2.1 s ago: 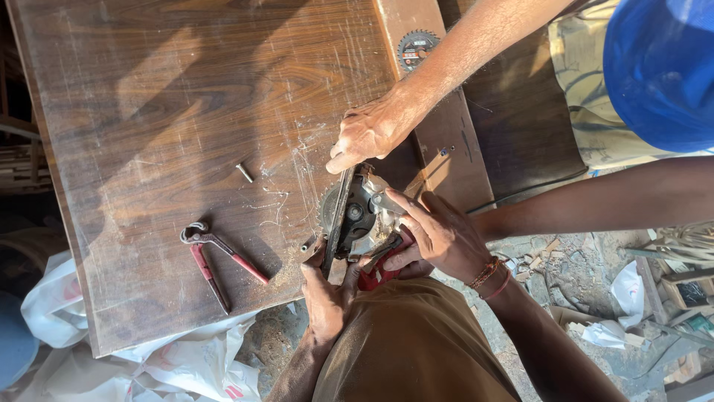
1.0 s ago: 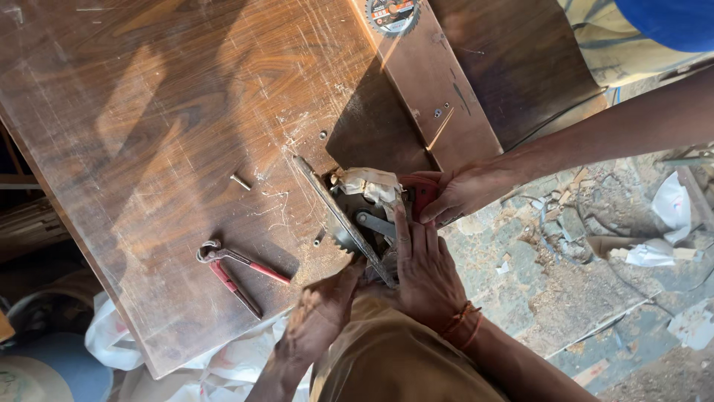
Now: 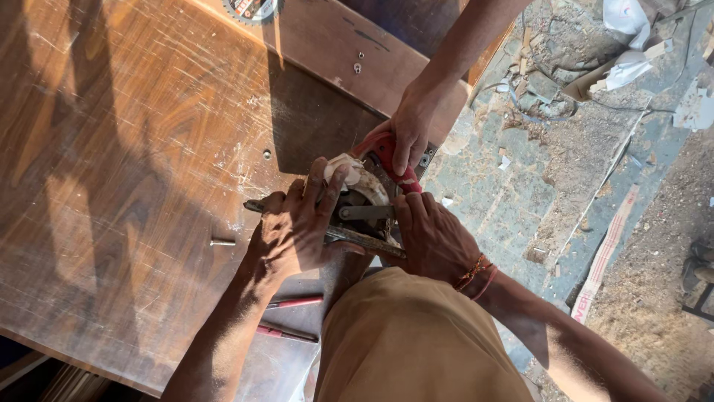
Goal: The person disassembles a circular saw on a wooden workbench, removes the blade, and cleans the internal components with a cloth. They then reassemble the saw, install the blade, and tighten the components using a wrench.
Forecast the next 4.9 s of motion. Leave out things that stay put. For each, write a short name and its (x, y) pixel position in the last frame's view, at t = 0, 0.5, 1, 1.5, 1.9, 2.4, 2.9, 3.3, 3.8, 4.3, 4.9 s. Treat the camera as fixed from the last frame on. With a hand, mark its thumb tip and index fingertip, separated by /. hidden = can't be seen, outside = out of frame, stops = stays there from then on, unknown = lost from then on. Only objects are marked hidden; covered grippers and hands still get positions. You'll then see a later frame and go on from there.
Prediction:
circular saw with red handle: (363, 199) (360, 198) (368, 193) (367, 195) (371, 187) (367, 191) (367, 194) (365, 192) stops
flat metal wrench: (370, 212) (371, 212) (375, 211) (378, 209) (380, 208) (374, 212) (374, 213) (377, 213) (380, 213) (380, 201) (377, 197)
left hand: (359, 251)/(337, 166) (355, 251)/(336, 168) (385, 258)/(383, 171) (389, 254)/(385, 171) (388, 249)/(382, 159) (361, 240)/(338, 149) (355, 243)/(336, 153) (355, 237)/(334, 152) (361, 241)/(332, 151) (356, 245)/(333, 151) (364, 241)/(337, 153)
right hand: (384, 253)/(399, 197) (380, 257)/(401, 202) (379, 255)/(405, 204) (385, 251)/(406, 202) (382, 240)/(398, 197) (389, 240)/(406, 219) (409, 213)/(396, 215) (419, 215)/(417, 228) (421, 211)/(421, 226) (424, 195)/(417, 203) (406, 172)/(407, 178)

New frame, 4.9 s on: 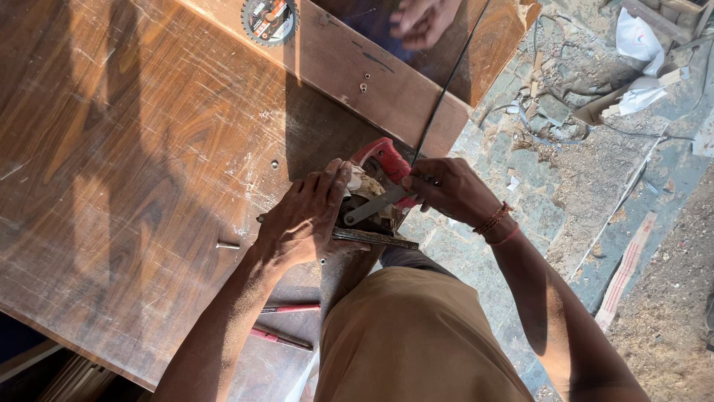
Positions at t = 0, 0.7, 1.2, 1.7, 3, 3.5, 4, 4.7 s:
flat metal wrench: (377, 204) (377, 210) (374, 218) (371, 217) (372, 200) (365, 194) (372, 205) (378, 216)
left hand: (363, 246)/(340, 161) (359, 252)/(365, 175) (361, 251)/(366, 177) (361, 247)/(368, 175) (367, 250)/(345, 155) (369, 252)/(346, 158) (369, 248)/(338, 154) (368, 245)/(344, 157)
right hand: (405, 181)/(408, 187) (411, 201)/(418, 207) (397, 235)/(381, 210) (400, 239)/(381, 207) (400, 185)/(393, 183) (370, 194)/(367, 161) (382, 249)/(381, 177) (386, 244)/(396, 199)

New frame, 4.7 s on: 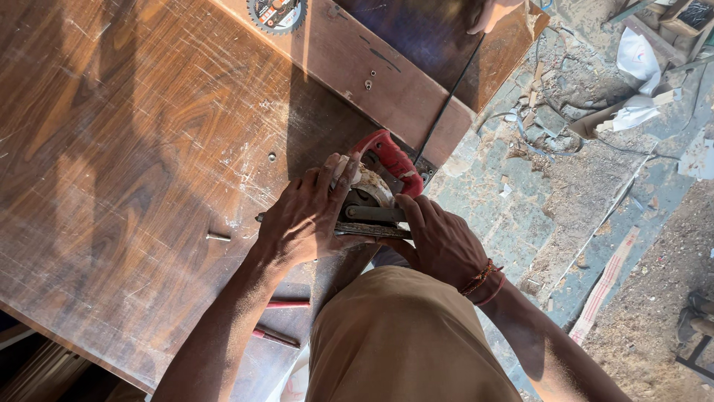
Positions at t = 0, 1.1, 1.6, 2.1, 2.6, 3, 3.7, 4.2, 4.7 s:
circular saw with red handle: (366, 194) (357, 208) (358, 210) (362, 209) (370, 207) (367, 208) (332, 197) (333, 198) (328, 208)
flat metal wrench: (379, 214) (377, 236) (378, 235) (384, 232) (388, 224) (387, 228) (293, 135) (289, 132) (289, 139)
left hand: (367, 243)/(350, 152) (359, 264)/(359, 177) (358, 263)/(359, 176) (361, 272)/(364, 178) (346, 225)/(360, 208) (348, 211)/(353, 194) (268, 154)/(263, 151) (260, 150)/(258, 147) (269, 150)/(268, 148)
right hand: (386, 243)/(398, 198) (407, 227)/(395, 235) (402, 251)/(394, 247) (400, 241)/(398, 240) (400, 228)/(399, 230) (384, 238)/(395, 216) (363, 241)/(338, 219) (370, 250)/(336, 215) (364, 258)/(326, 229)

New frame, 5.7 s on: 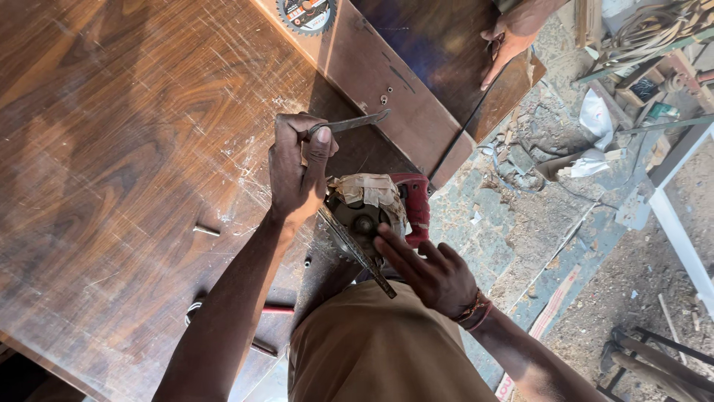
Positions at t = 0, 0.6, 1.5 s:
right hand: (402, 262)/(379, 235) (409, 268)/(384, 236) (369, 217)/(373, 203)

